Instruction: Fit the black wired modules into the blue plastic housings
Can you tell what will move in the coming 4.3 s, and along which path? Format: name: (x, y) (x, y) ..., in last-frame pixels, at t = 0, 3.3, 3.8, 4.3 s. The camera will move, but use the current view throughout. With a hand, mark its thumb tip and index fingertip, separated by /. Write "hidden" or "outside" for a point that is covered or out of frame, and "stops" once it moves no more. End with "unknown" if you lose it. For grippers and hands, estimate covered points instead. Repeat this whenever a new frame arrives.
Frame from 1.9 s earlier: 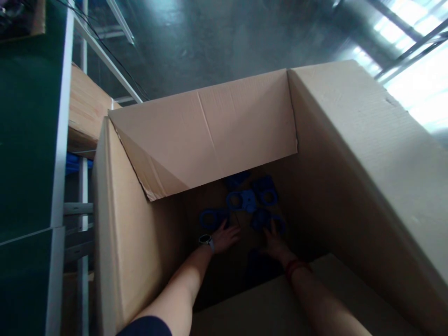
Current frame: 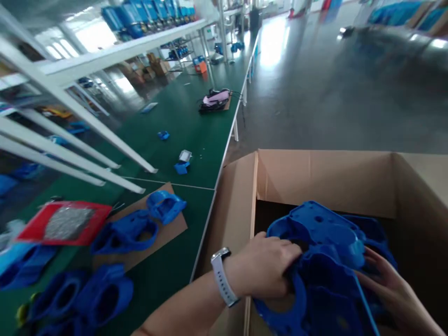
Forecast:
bunch of blue plastic housings: (311, 289) hidden hidden outside
bunch of blue plastic housings: hidden hidden (331, 252) (217, 285)

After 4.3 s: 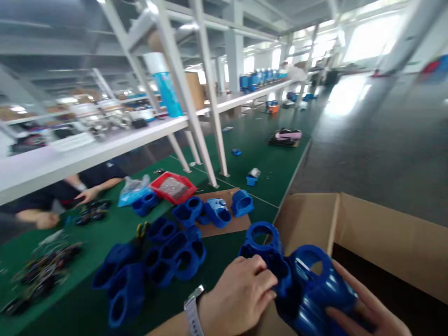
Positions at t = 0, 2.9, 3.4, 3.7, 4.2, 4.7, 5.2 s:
bunch of blue plastic housings: (298, 275) (181, 235) stops
left hand: (274, 298)/(271, 294) outside outside outside unknown

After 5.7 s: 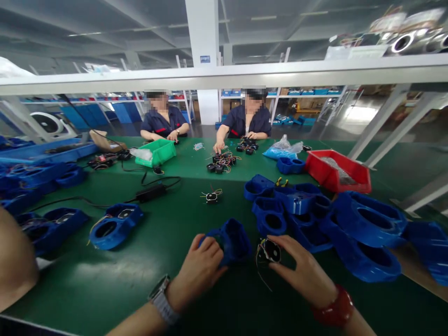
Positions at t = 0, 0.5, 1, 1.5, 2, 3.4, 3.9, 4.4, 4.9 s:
black wired module: (270, 251) (244, 243) (249, 253) (250, 257) (251, 263) (144, 214) stops
blue plastic housing: (227, 244) (222, 263) (236, 265) (241, 266) (240, 269) (136, 227) stops
blue plastic housing: (270, 217) (270, 217) (270, 217) (270, 217) (270, 217) (270, 217) (211, 231) (223, 237) (215, 248)
blue plastic housing: (259, 189) (259, 189) (259, 189) (259, 189) (259, 189) (259, 189) (257, 196) (240, 211) (201, 246)
left hand: (225, 266)/(221, 257) (221, 236)/(222, 240) (228, 279)/(237, 277) (246, 302)/(249, 296) (248, 313)/(248, 306) (134, 231)/(137, 208) (188, 254)/(198, 242) (218, 268)/(220, 256) (203, 222)/(208, 209)
right hand: (275, 263)/(269, 240) (240, 251)/(239, 236) (249, 258)/(247, 245) (249, 262)/(248, 250) (251, 267)/(247, 259) (245, 230)/(245, 217) (251, 207)/(253, 203) unknown

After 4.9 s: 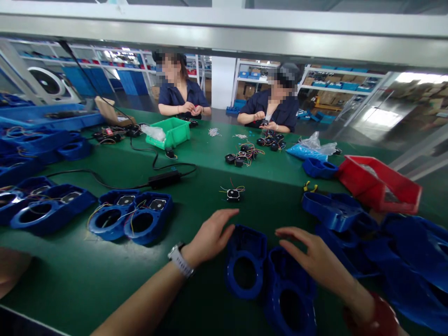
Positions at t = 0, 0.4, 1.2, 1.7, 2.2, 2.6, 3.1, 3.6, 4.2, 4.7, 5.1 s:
black wired module: (233, 195) (244, 204) (256, 219) (246, 241) (251, 243) (253, 246) (244, 233) (189, 209) (169, 223) stops
blue plastic housing: (148, 218) (148, 218) (148, 218) (148, 218) (148, 218) (148, 218) (148, 218) (142, 218) (123, 224) (130, 226) (130, 226)
blue plastic housing: (246, 261) (246, 261) (246, 261) (245, 260) (247, 264) (249, 266) (239, 248) (182, 221) (156, 235) stops
blue plastic housing: (290, 291) (290, 291) (290, 291) (290, 291) (290, 291) (290, 291) (290, 291) (290, 291) (290, 291) (260, 284) (241, 246)
blue plastic housing: hidden hidden hidden hidden hidden hidden hidden hidden hidden (332, 207) (314, 193)
left hand: (232, 228)/(239, 213) (227, 214)/(234, 195) (235, 216)/(233, 229) (232, 263)/(239, 265) (237, 268)/(243, 268) (237, 272)/(241, 272) (250, 291)/(252, 237) (149, 223)/(142, 207) (115, 244)/(112, 238) (213, 306)/(225, 274) (251, 297)/(259, 272)
right hand: (278, 243)/(271, 235) (240, 203)/(246, 198) (257, 225)/(251, 209) (256, 246)/(247, 233) (258, 248)/(249, 235) (257, 254)/(249, 242) (256, 278)/(247, 246) (191, 247)/(184, 218) (190, 267)/(183, 227) (272, 266)/(268, 243) (314, 194)/(317, 176)

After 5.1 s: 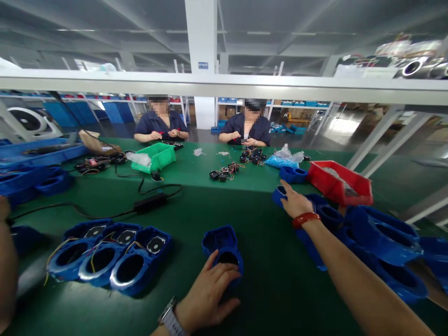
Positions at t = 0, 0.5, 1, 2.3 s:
blue plastic housing: (223, 254) (220, 250) (210, 245) (220, 246)
blue plastic housing: (283, 197) (256, 243) (250, 254) (275, 273)
blue plastic housing: (315, 245) (315, 245) (308, 252) (311, 309)
left hand: (237, 303)/(241, 277) (231, 281)/(239, 262) (250, 296)/(257, 271) (242, 303)/(241, 281)
right hand: (285, 198)/(285, 182) (275, 296)/(275, 272) (323, 278)/(314, 256) (305, 296)/(301, 299)

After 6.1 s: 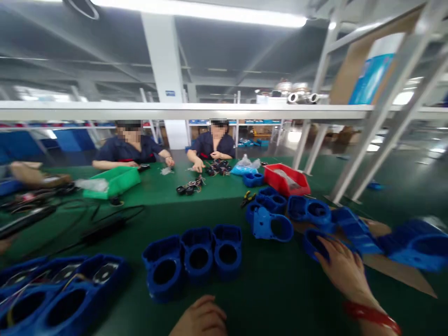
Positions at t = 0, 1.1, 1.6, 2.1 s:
blue plastic housing: (328, 248) hidden hidden (255, 245)

